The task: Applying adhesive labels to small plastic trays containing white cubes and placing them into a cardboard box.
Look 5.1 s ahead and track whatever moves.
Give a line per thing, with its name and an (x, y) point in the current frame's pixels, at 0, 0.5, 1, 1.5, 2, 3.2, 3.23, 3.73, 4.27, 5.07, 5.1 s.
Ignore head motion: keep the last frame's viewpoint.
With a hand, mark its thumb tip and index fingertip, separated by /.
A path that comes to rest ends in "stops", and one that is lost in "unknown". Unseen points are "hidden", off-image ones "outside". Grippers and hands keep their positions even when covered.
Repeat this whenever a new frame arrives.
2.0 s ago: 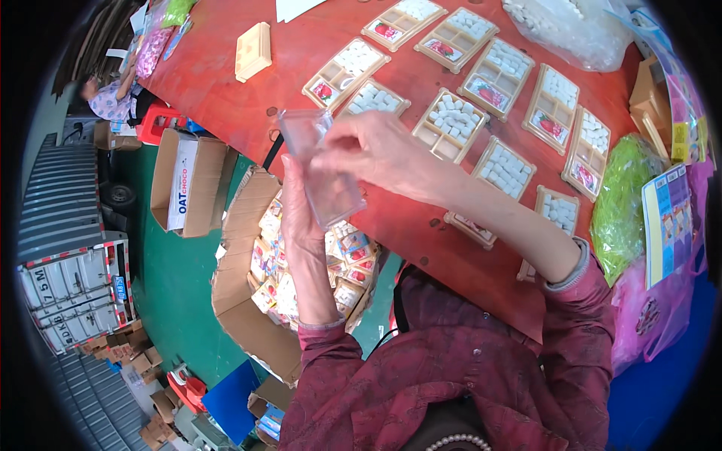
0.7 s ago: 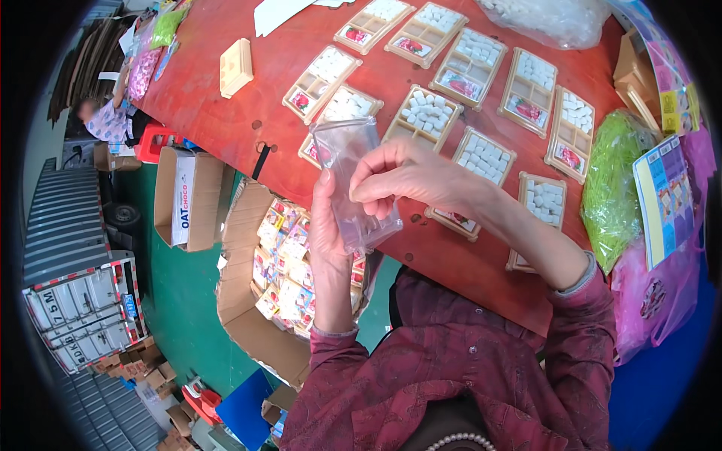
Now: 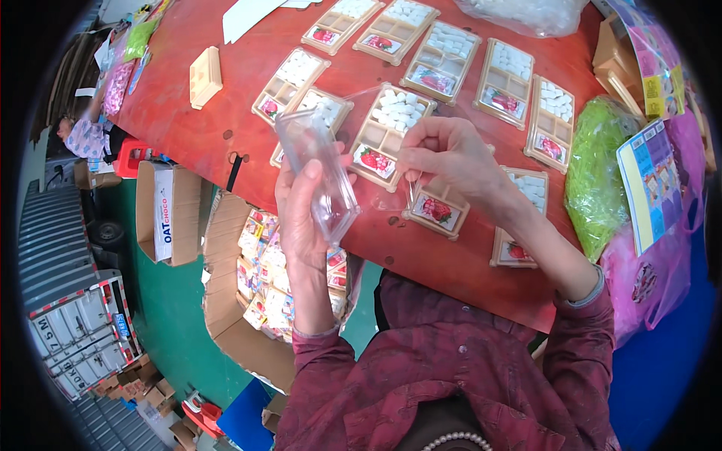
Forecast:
stack of clear plastic lids: (318, 176) (301, 200) (299, 226) (304, 222) (304, 223) (304, 225) (304, 225) (307, 219) (308, 224) (303, 226) (303, 227)
single clear plastic lid: (378, 152) (370, 176) (363, 186) (363, 193) (364, 194) (365, 199) (365, 199) (363, 193) (364, 188) (359, 194) (358, 195)
left hand: (316, 160)/(317, 135) (269, 189)/(304, 158) (244, 228)/(316, 172) (261, 219)/(322, 179) (259, 221)/(328, 180) (258, 223)/(324, 184) (258, 223)/(324, 183) (267, 221)/(332, 179) (264, 226)/(327, 182) (260, 235)/(323, 184) (259, 235)/(321, 184)
right hand: (399, 163)/(402, 163) (389, 172)/(392, 173) (379, 189)/(385, 190) (421, 105)/(415, 98) (426, 105)/(420, 100) (405, 110)/(407, 103) (404, 110)/(406, 103) (438, 76)/(439, 81) outside (426, 110)/(419, 106) (424, 109)/(418, 106)

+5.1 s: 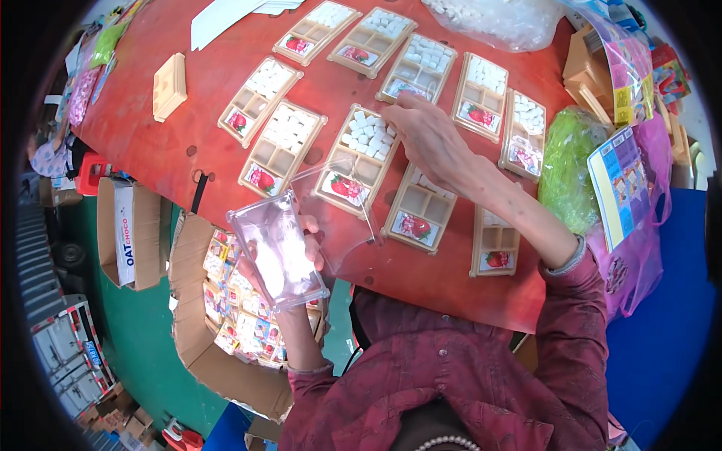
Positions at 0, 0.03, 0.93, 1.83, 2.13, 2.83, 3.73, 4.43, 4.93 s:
stack of clear plastic lids: (278, 251) (277, 252) (276, 235) (279, 238) (275, 240) (283, 243) (330, 222) (322, 206) (350, 254)
single clear plastic lid: (334, 214) (333, 215) (359, 162) (365, 161) (356, 162) (354, 165) (351, 163) (349, 160) (347, 158)
left hand: (234, 263)/(295, 205) (231, 263)/(293, 205) (233, 233)/(280, 178) (237, 234)/(286, 180) (231, 238)/(278, 185) (253, 245)/(280, 193) (298, 212)/(337, 174) (292, 192)/(326, 159) (316, 277)/(356, 248)
right hand: (402, 125)/(394, 122) (400, 125)/(393, 122) (384, 110)/(382, 126) (395, 105)/(392, 121) (377, 112)/(377, 118) (372, 125)/(384, 121) (377, 137)/(373, 124) (349, 132)/(350, 125) (344, 262)/(343, 268)

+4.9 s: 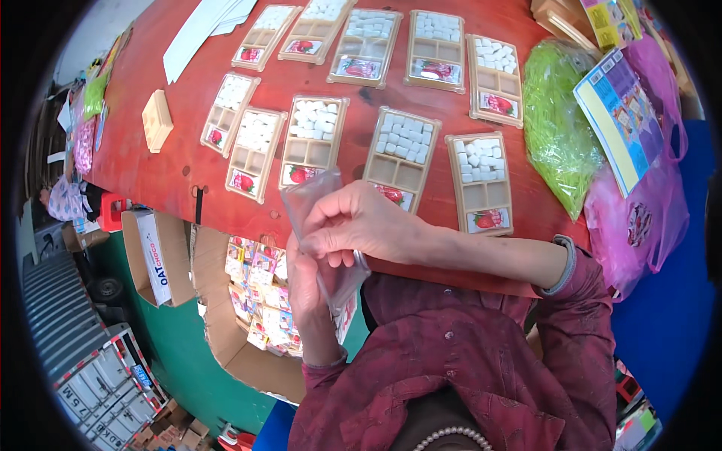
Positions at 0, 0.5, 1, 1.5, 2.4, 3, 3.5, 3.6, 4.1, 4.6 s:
stack of clear plastic lids: (325, 235) (331, 251) (212, 252) (171, 184) (186, 92) stops
beige tray of white cubes: (481, 184) (481, 184) (481, 184) (481, 184) (481, 184) (500, 172) (466, 172) (462, 169) (504, 175) (504, 175)
beige tray of white cubes: (400, 161) (400, 161) (400, 161) (400, 161) (400, 161) (392, 160) (388, 154) (389, 154) (422, 152) (422, 152)
left hand: (283, 260)/(330, 227) (286, 265)/(329, 238) (174, 263)/(202, 214) (173, 191)/(174, 180) (288, 141)/(278, 113) (410, 204)/(390, 145) (412, 196)/(396, 140) (411, 193)/(397, 138) (417, 172)/(416, 114) (484, 131)/(489, 85)
right hand: (308, 242)/(312, 248) (323, 256)/(324, 266) (380, 213)/(378, 147) (382, 205)/(376, 144) (377, 211)/(376, 145) (429, 191)/(425, 139) (439, 209)/(479, 155) (431, 205)/(472, 151) (595, 170)/(612, 129) (606, 163)/(614, 143)

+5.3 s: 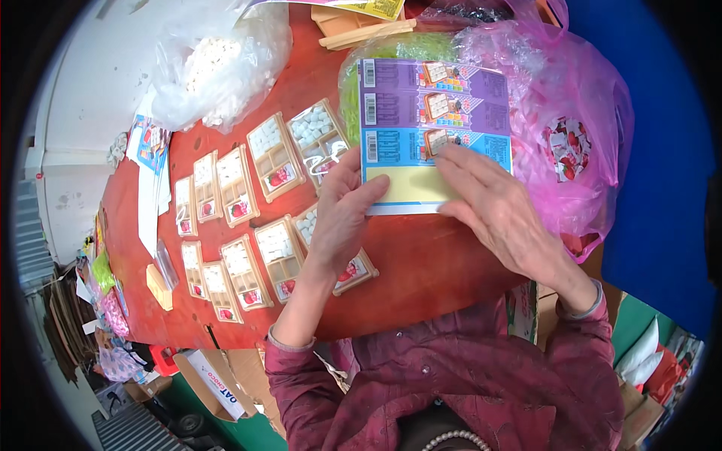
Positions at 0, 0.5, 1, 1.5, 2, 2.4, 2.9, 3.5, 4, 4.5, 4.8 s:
beige tray of white cubes: (334, 248) (334, 248) (334, 248) (334, 248) (334, 248) (334, 248) (334, 248) (334, 248) (371, 252) stops
sheet of adhesive labels: (434, 136) (440, 143) (444, 121) (451, 112) (446, 115) (452, 117) (452, 80) (445, 105) stops
blue adhesive label: (435, 148) (444, 153) (447, 134) (423, 125) (417, 126) (444, 104) (608, 72) (563, 158) (461, 223) (364, 266) (366, 282)
left hand: (390, 175)/(388, 141) (398, 185)/(406, 149) (401, 148)/(408, 134) (410, 138)/(415, 139) (407, 138)/(409, 142) (406, 137)/(412, 138) (387, 97)/(399, 99) (335, 235)/(318, 211) (409, 281)/(360, 227) (370, 292)/(351, 255) (338, 293)/(333, 282)
right hand: (452, 208)/(443, 164) (416, 175)/(408, 133) (420, 151)/(410, 128) (432, 149)/(432, 138) (435, 150)/(415, 123) (436, 114)/(434, 102) (666, 81)/(652, 60) (647, 154)/(620, 84) (510, 187)/(491, 198) (392, 295)/(376, 248) (415, 281)/(409, 262)

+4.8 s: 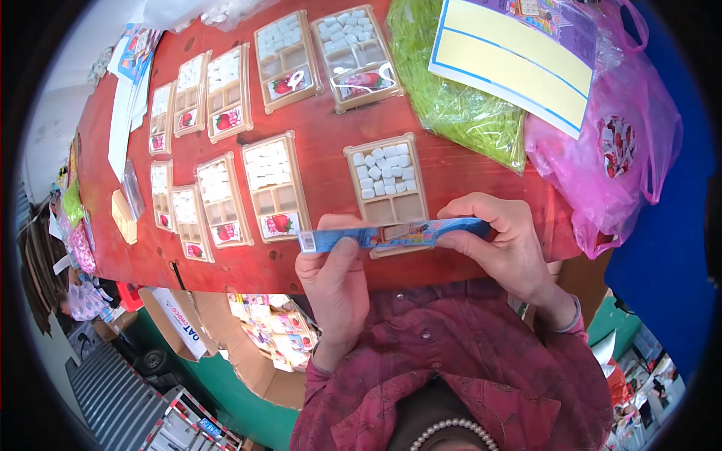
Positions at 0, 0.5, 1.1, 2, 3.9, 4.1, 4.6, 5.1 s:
beige tray of white cubes: (389, 195) (389, 195) (389, 195) (362, 260) (383, 241) (402, 241) (484, 294) (492, 289)
blue adhesive label: (395, 235) (395, 224) (395, 211) (371, 276) (389, 266) (397, 277) (453, 313) (464, 308)
left hand: (350, 242)/(346, 227) (352, 233)/(346, 233) (354, 222)/(350, 221) (341, 292)/(337, 297) (366, 283)/(377, 250) (375, 278)/(378, 251) (446, 308)/(447, 297) (459, 298)/(460, 290)
right hand: (445, 241)/(443, 217) (440, 220)/(448, 215) (434, 200)/(445, 199) (399, 257)/(413, 249) (411, 249)/(394, 238) (427, 248)/(406, 233) (488, 278)/(471, 289) (501, 276)/(463, 279)

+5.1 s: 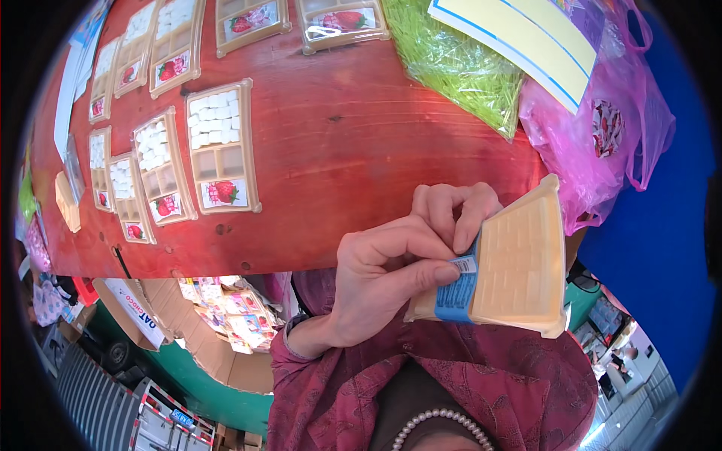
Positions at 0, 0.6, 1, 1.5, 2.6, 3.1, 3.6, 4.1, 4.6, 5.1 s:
beige tray of white cubes: (496, 267) (491, 241) (471, 216) (357, 203) (237, 303) (258, 284) hidden hidden hidden hidden
sheet of adhesive labels: (519, 30) (519, 30) (519, 30) (519, 30) (519, 30) outside outside (511, 47) (542, 63) (566, 81)
blue adhesive label: (457, 288) (456, 266) (446, 251) (367, 240) (235, 303) hidden hidden hidden hidden hidden
left hand: (451, 275)/(451, 266) (444, 254)/(439, 253) (426, 233)/(428, 217) (373, 234)/(365, 213) (233, 307)/(228, 301) (274, 303)/(257, 299) (197, 302)/(188, 292) (397, 50)/(377, 25) (436, 62)/(433, 46) (474, 108)/(473, 92)
right hand: (501, 251)/(453, 254) (484, 230)/(448, 233) (462, 209)/(437, 212) (384, 232)/(379, 213) (547, 68)/(548, 39) (557, 67)/(547, 38) (555, 95)/(551, 61) (523, 145)/(521, 128) (508, 109)/(517, 80) (493, 110)/(502, 65)

